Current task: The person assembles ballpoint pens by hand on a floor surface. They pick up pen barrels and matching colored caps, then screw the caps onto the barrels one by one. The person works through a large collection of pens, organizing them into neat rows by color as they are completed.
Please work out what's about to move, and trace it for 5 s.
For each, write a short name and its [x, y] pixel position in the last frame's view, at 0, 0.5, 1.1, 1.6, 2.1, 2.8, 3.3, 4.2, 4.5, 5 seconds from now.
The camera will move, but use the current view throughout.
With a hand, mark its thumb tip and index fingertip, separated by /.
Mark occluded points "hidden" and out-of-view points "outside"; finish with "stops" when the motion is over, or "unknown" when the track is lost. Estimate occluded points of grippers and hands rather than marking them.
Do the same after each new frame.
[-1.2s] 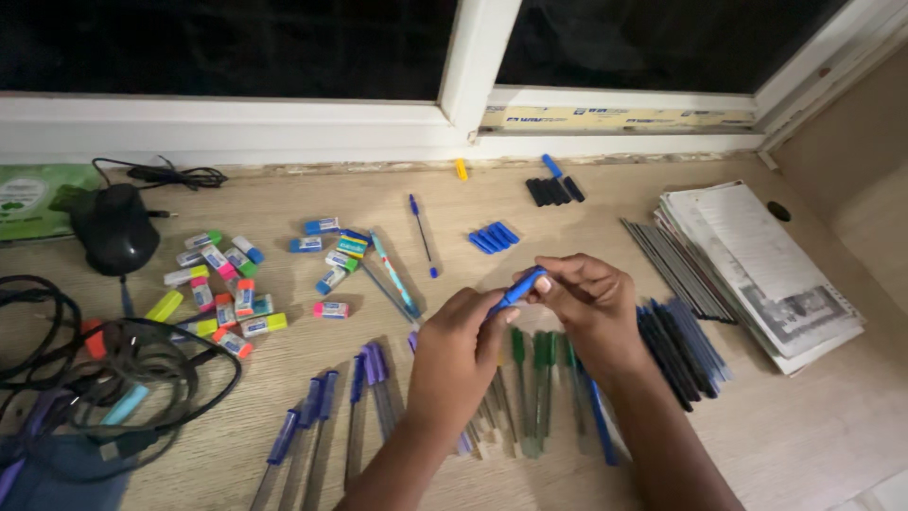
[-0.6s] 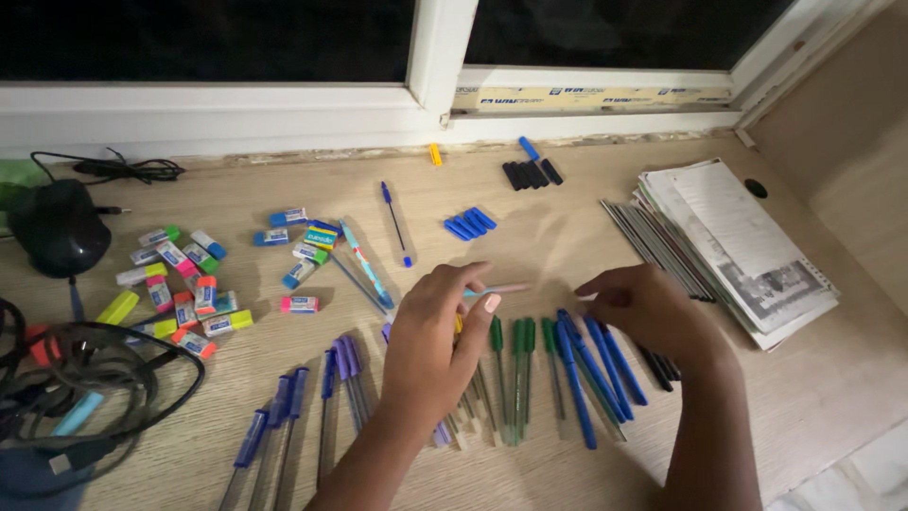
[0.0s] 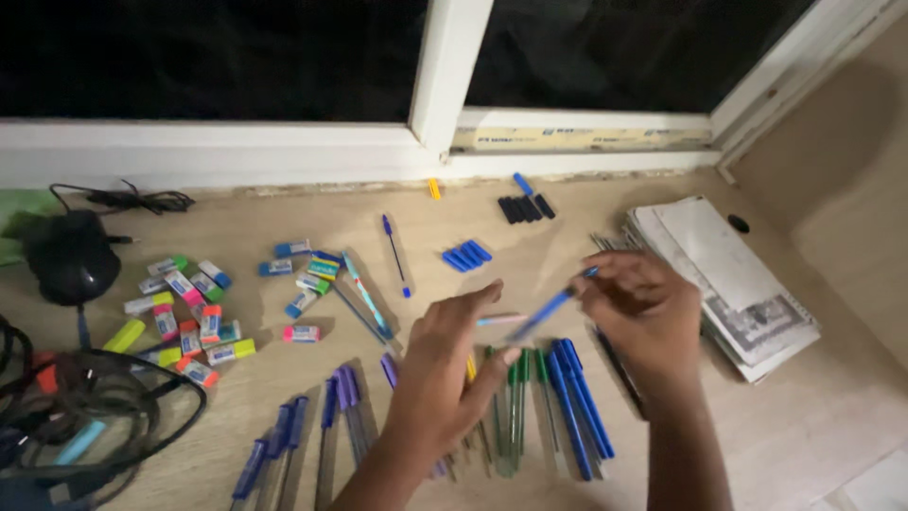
blue pen barrel: [548, 308] [460, 295] [470, 303] [497, 318] [493, 317] [627, 379] stops
blue pen cap: [522, 183] [522, 183] [551, 231] [535, 288] [523, 297] [606, 342] stops
dark pen barrel: [620, 372] [620, 372] [620, 372] [620, 372] [620, 372] [620, 372] [620, 372] [483, 313] [441, 309] [415, 297]
left hand: [507, 345]/[494, 290] [461, 312]/[461, 300] [465, 316]/[466, 305] [483, 333]/[483, 322] [481, 333]/[480, 324] [497, 340]/[487, 304] [491, 336]/[485, 306] [484, 330]/[484, 318] [464, 312]/[459, 305] [446, 301]/[436, 297]
right hand: [571, 294]/[580, 271] [523, 173]/[540, 172] [560, 238]/[563, 221] [544, 293]/[544, 271] [533, 301]/[529, 280] [603, 322]/[599, 306] [590, 358]/[594, 350] [527, 301]/[515, 294] [519, 256]/[518, 249] [446, 271]/[448, 265]

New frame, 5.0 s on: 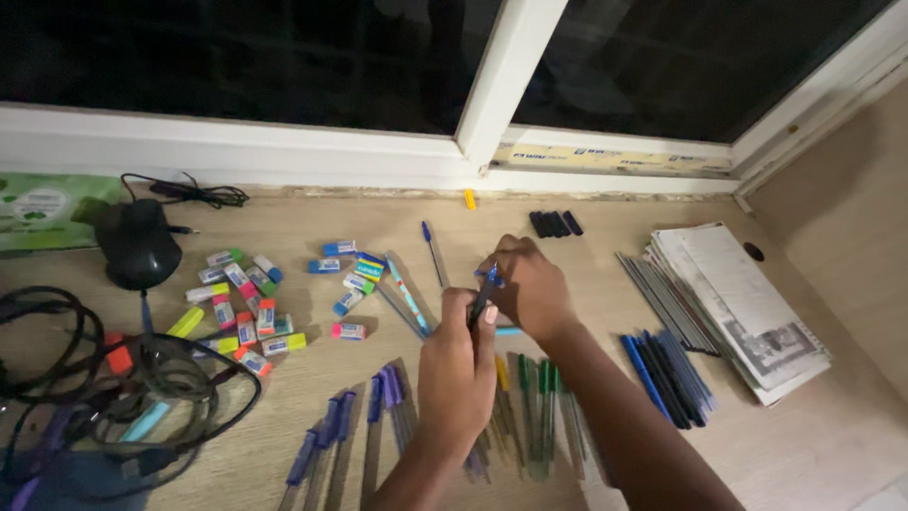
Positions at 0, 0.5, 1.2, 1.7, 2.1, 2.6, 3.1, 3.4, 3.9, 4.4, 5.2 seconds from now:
dark pen barrel: [481, 299] [499, 293] [494, 290] [508, 305] [529, 314] [537, 313] [532, 316] [550, 312] [685, 407] [665, 394] [665, 394]
black pen cap: [538, 224] [538, 224] [547, 246] [556, 264] [557, 286] [561, 286] [533, 304] [550, 289] [598, 322] [644, 353] [644, 353]
left hand: [491, 306]/[481, 302] [489, 306]/[495, 302] [485, 307]/[486, 305] [500, 316]/[496, 316] [512, 327]/[508, 322] [513, 327]/[505, 325] [509, 330]/[502, 325] [508, 331]/[504, 321] [507, 329]/[505, 304] stops
right hand: [480, 280]/[482, 273] [503, 294]/[502, 277] [526, 223]/[528, 212] [571, 269]/[569, 249] [566, 294]/[561, 264] [571, 295]/[563, 263] [534, 320]/[526, 290] [555, 302]/[548, 270] [650, 359]/[653, 337] [655, 354]/[650, 337] [645, 341]/[650, 321]

